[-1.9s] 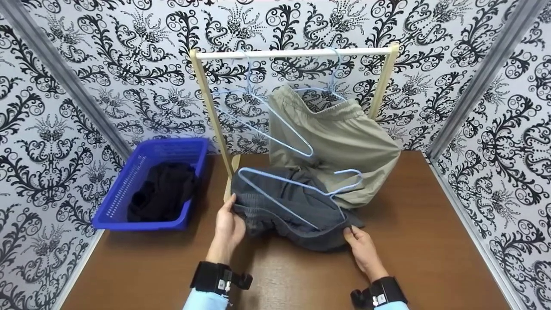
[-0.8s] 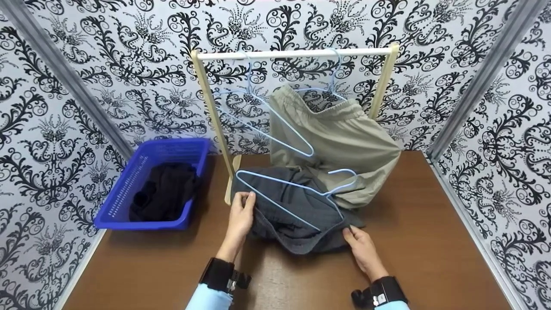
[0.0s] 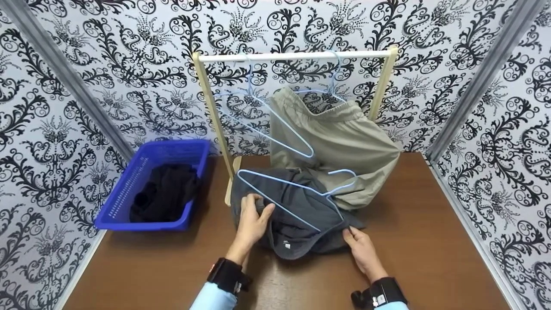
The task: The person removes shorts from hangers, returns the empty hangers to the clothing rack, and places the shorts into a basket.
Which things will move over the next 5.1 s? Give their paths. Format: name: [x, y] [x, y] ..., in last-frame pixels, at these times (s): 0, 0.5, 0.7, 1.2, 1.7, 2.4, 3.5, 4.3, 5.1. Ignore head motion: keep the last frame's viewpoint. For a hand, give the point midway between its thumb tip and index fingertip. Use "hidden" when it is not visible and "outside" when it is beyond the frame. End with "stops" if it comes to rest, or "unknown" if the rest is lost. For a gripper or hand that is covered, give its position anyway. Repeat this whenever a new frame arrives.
dark gray shorts: [293, 214] [292, 215] [292, 216] [294, 224] [295, 226] [299, 228] [297, 227] [294, 227] [292, 227]
light blue wire hanger: [305, 199] [305, 199] [305, 199] [301, 199] [298, 203] [294, 207] [290, 210] [286, 208] [281, 205]
left hand: [269, 204] [279, 209] [280, 208] [287, 204] [295, 195] [307, 200] [303, 203] [294, 202] [289, 197]

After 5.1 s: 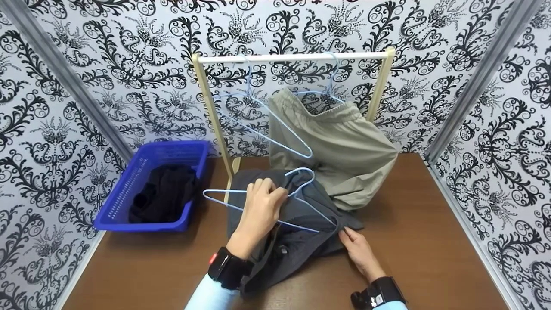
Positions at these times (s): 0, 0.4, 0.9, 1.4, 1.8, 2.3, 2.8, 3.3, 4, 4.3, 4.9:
light blue wire hanger: [280, 206] [277, 205] [276, 203] [273, 201] [268, 195] [266, 194] [271, 195] [280, 197] [288, 200] [291, 198] [302, 192]
left hand: [288, 198] [286, 196] [283, 195] [279, 191] [272, 187] [270, 186] [276, 186] [285, 188] [296, 193] [297, 193] [291, 187]
right hand: [342, 232] [342, 232] [340, 233] [341, 232] [342, 232] [344, 229] [350, 216] [349, 212] [344, 218] [347, 221] [355, 219]

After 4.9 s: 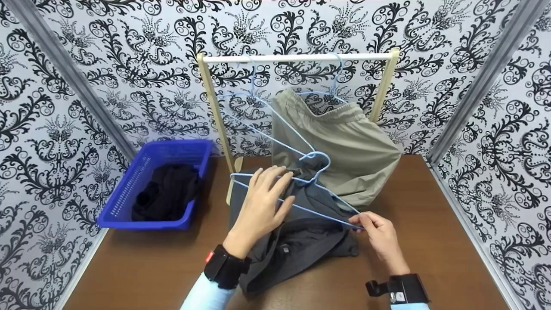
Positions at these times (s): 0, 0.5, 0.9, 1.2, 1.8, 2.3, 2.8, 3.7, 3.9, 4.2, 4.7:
light blue wire hanger: [305, 192] [315, 185] [321, 182] [323, 179] [325, 169] [324, 157] [324, 144] [315, 109] [313, 106] [313, 106] [310, 112]
left hand: [294, 186] [288, 185] [285, 184] [282, 184] [279, 184] [277, 186] [277, 187] [276, 189] stops
right hand: [358, 219] [365, 217] [368, 215] [370, 213] [373, 204] [374, 192] [375, 181] [371, 144] [370, 139] [366, 137] [362, 143]

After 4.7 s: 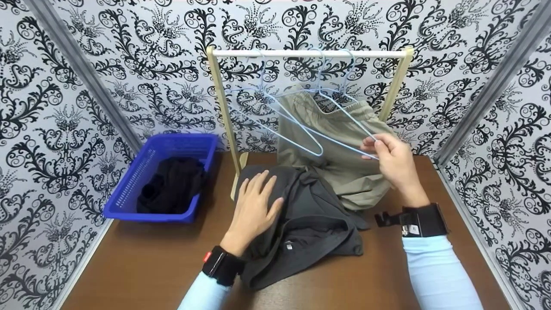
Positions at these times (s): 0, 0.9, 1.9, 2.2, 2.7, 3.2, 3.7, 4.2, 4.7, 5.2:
left hand: [280, 189] [285, 193] [298, 210] [301, 217] [303, 232] [300, 240] [299, 240] [299, 241] [297, 239] [291, 241]
right hand: [371, 143] [368, 156] [355, 187] [352, 194] [350, 201] [348, 205] [345, 208] [343, 210] stops

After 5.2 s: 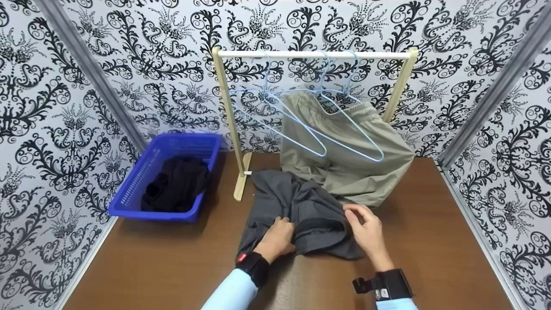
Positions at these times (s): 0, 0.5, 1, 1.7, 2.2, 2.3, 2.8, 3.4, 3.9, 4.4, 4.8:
dark gray shorts: [298, 217] [302, 217] [301, 218] [293, 211] [292, 211] [292, 211] [292, 214] [290, 215] stops
left hand: [294, 241] [290, 231] [285, 206] [268, 197] [266, 205] [270, 205] [287, 209] [287, 215] [282, 215] [272, 217] [267, 215]
right hand: [347, 213] [350, 211] [350, 210] [349, 210] [343, 210] [342, 211] [341, 211] [336, 213] [324, 218] stops

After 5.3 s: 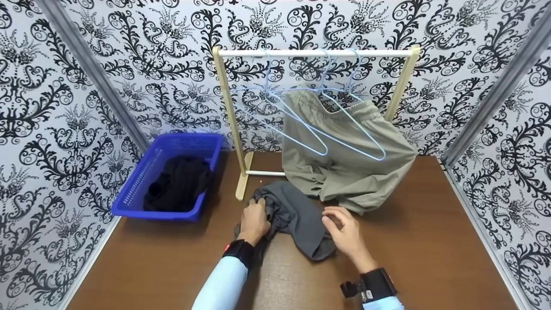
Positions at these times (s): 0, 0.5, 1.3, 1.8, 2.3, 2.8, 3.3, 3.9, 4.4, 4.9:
dark gray shorts: [288, 216] [288, 215] [274, 202] [259, 192] [241, 181] [219, 171] [192, 164] [166, 162] [156, 155] [173, 170]
left hand: [266, 215] [264, 215] [255, 207] [240, 197] [220, 190] [197, 185] [171, 175] [146, 169] [133, 158] [154, 165]

